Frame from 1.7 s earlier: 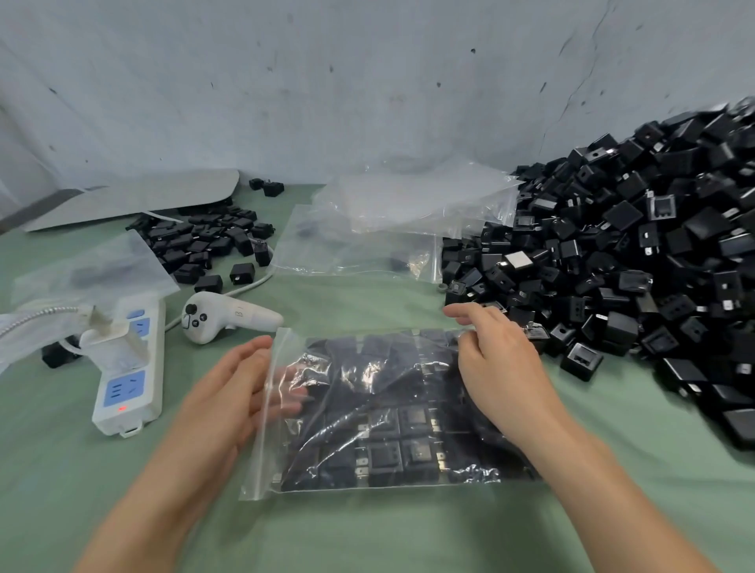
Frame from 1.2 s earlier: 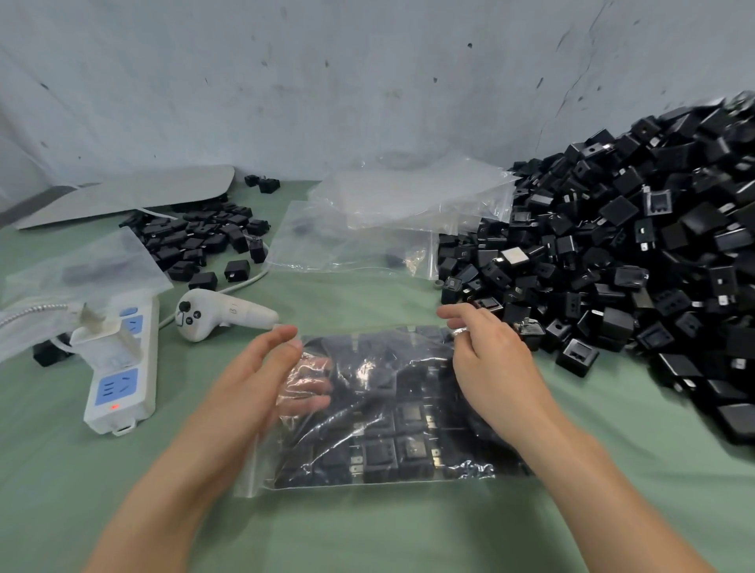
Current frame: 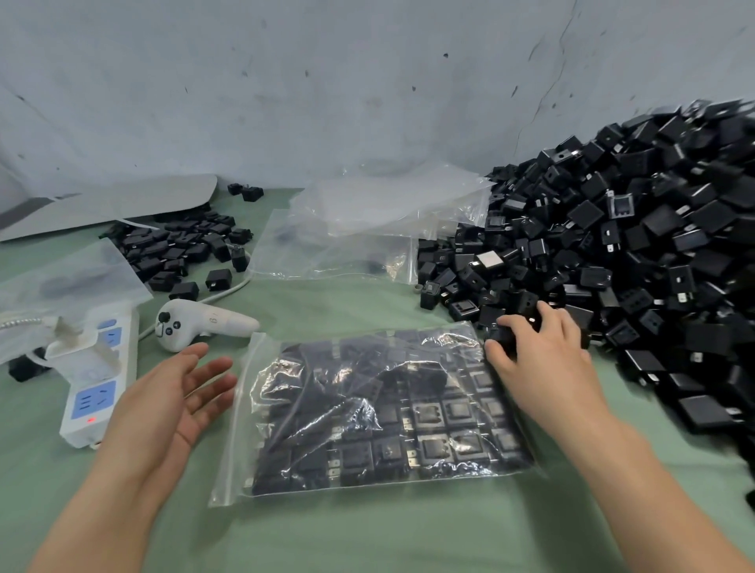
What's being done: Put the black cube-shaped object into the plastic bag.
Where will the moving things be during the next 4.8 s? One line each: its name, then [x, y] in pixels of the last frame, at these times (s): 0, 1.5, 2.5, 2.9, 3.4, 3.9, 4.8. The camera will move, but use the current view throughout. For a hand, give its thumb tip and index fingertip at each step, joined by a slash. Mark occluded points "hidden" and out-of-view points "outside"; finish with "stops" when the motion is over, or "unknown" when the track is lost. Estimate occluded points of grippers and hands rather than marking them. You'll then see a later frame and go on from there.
first handful of black chargers: [519, 336] [529, 320] [538, 342] [593, 347] [500, 350] [467, 352] [478, 337]
black cube charger: hidden hidden hidden hidden [495, 403] [186, 396] [264, 419]
left hand: [201, 351]/[211, 342] [199, 349]/[205, 340] [202, 352]/[207, 344] [179, 364]/[184, 343] [532, 430]/[500, 381] [206, 373]/[175, 360] [232, 381]/[253, 377]
right hand: [492, 336]/[502, 317] [503, 314]/[533, 289] [511, 346]/[531, 324] [571, 299]/[578, 304] [525, 312]/[463, 332] [487, 318]/[448, 315] [496, 308]/[455, 305]

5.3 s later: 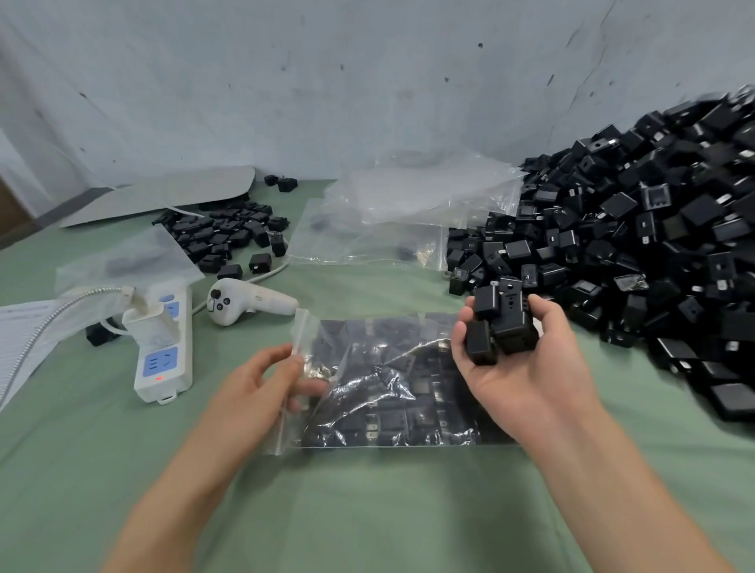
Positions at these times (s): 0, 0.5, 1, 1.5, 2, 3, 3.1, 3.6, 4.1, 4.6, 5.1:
first handful of black chargers: [499, 320] [421, 335] [402, 341] [471, 317] [469, 319] [381, 341] [382, 343] [450, 321] [452, 323] stops
black cube charger: hidden [401, 316] [295, 312] [313, 382] hidden hidden hidden hidden hidden hidden hidden
black cube charger: hidden hidden hidden hidden hidden [343, 338] [329, 333] [276, 361] [313, 371] hidden hidden
left hand: [300, 348]/[309, 342] [267, 311]/[283, 306] [293, 315]/[283, 297] [309, 371]/[308, 363] [302, 341]/[312, 332] [334, 321]/[335, 315] [339, 318]/[325, 316] [289, 363]/[270, 350] [312, 356]/[311, 359] [296, 348]/[297, 332] [321, 358]/[320, 343]
right hand: [516, 292]/[475, 289] [434, 294]/[381, 311] [395, 295]/[376, 310] [469, 273]/[450, 286] [468, 275]/[445, 288] [346, 302]/[327, 299] [343, 305]/[324, 289] [442, 271]/[426, 268] [444, 273]/[431, 269] [450, 275]/[437, 272] [449, 277]/[439, 274]

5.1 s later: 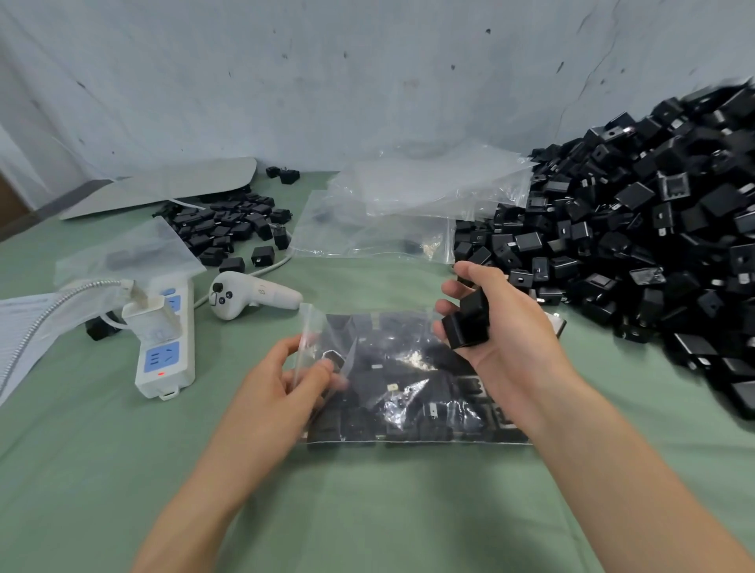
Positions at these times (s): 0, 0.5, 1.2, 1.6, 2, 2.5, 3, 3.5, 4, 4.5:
first handful of black chargers: [468, 320] [451, 310] hidden hidden hidden hidden hidden hidden hidden hidden
black cube charger: hidden [439, 322] [290, 320] [298, 362] [324, 366] hidden hidden hidden hidden hidden
black cube charger: hidden [463, 300] [437, 279] [501, 276] [523, 275] [534, 277] [534, 281] [514, 275] [382, 289] [312, 314]
left hand: [327, 354]/[325, 339] [279, 329]/[281, 307] [301, 315]/[277, 295] [293, 350]/[300, 347] [308, 346]/[317, 345] [340, 348]/[340, 352] [297, 334]/[303, 343] [315, 338]/[323, 347] [325, 293]/[329, 278] [291, 325]/[290, 304]
right hand: [459, 270]/[449, 267] [458, 280]/[443, 272] [451, 258]/[416, 268] [512, 253]/[476, 258] [534, 250]/[505, 254] [545, 256]/[515, 258] [545, 259]/[513, 261] [538, 252]/[480, 257] [402, 270]/[366, 288] [348, 310]/[332, 272]

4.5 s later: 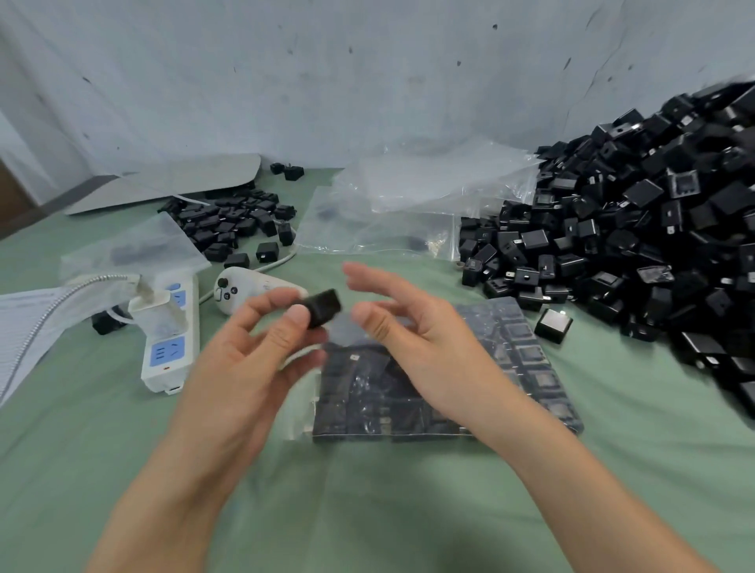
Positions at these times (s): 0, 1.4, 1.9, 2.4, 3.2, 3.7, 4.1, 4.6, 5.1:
left hand: [299, 319]/[297, 298] [334, 324]/[344, 321] [349, 337]/[361, 327] [349, 342]/[352, 321] [363, 343]/[362, 321] [337, 335]/[352, 328] [295, 340]/[297, 371] [289, 294]/[299, 328] [313, 300]/[319, 320]
right hand: [356, 305]/[340, 267] [399, 335]/[398, 307] [378, 343]/[376, 309] [377, 345]/[377, 311] [389, 345]/[379, 311] [385, 337]/[378, 305] [384, 343]/[383, 310] [390, 345]/[384, 309] [397, 318]/[397, 286]

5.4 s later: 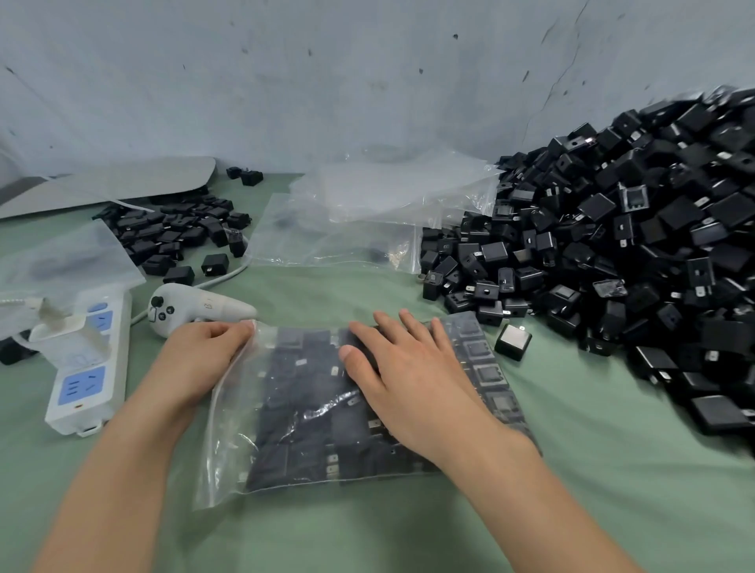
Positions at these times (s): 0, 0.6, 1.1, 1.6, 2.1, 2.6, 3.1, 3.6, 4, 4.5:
second handful of black chargers: hidden hidden hidden hidden hidden hidden [528, 322] [504, 312] [504, 314] [524, 324]
left hand: [253, 319]/[261, 344] [248, 318]/[258, 340] [232, 325]/[243, 333] [187, 347]/[200, 334] [187, 343]/[199, 332] [188, 345]/[202, 333] [189, 347]/[204, 332] [186, 338]/[199, 325] [184, 333]/[197, 323] [182, 334]/[196, 324]
right hand: [345, 348]/[348, 324] [476, 303]/[459, 283] [420, 322]/[416, 290] [485, 322]/[519, 279] [489, 327]/[506, 301] [509, 332]/[530, 299] [508, 326]/[536, 304] [481, 320]/[499, 292] [483, 327]/[491, 296] [518, 333]/[509, 296]

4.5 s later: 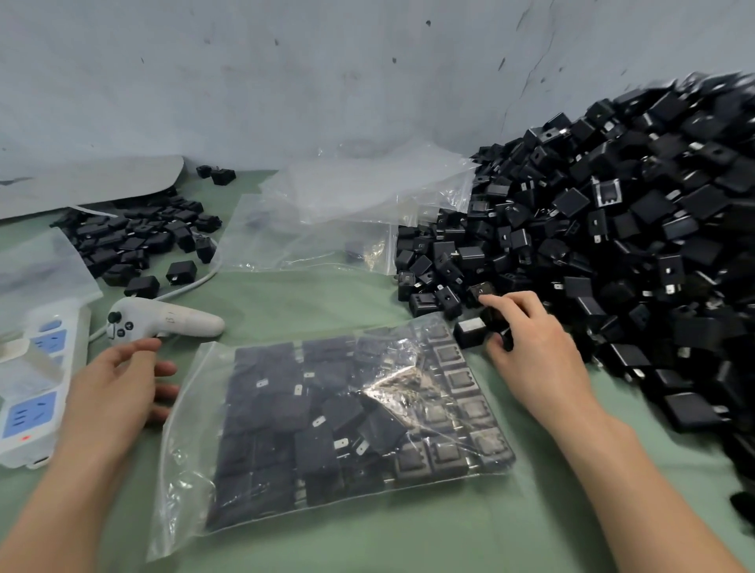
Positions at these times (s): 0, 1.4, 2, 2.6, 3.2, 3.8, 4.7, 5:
second handful of black chargers: [500, 325] [572, 313] [430, 321] [422, 314] [425, 315] [418, 319] [317, 392] [409, 334]
black cube charger: hidden [496, 302] [167, 393] [212, 394] hidden hidden hidden hidden
black cube charger: hidden hidden hidden hidden hidden [415, 280] [188, 345] [149, 414]
left hand: [141, 352]/[157, 340] [507, 301]/[492, 285] [184, 409]/[186, 373] [210, 392]/[203, 349] [212, 379]/[194, 338] [208, 360]/[213, 332] [180, 347]/[190, 326] [167, 419]/[157, 399]
right hand: [495, 334]/[484, 296] [595, 274]/[564, 267] [442, 276]/[418, 280] [429, 268]/[405, 271] [433, 269]/[406, 272] [426, 272]/[401, 280] [275, 320]/[259, 311] [387, 280]/[372, 272]

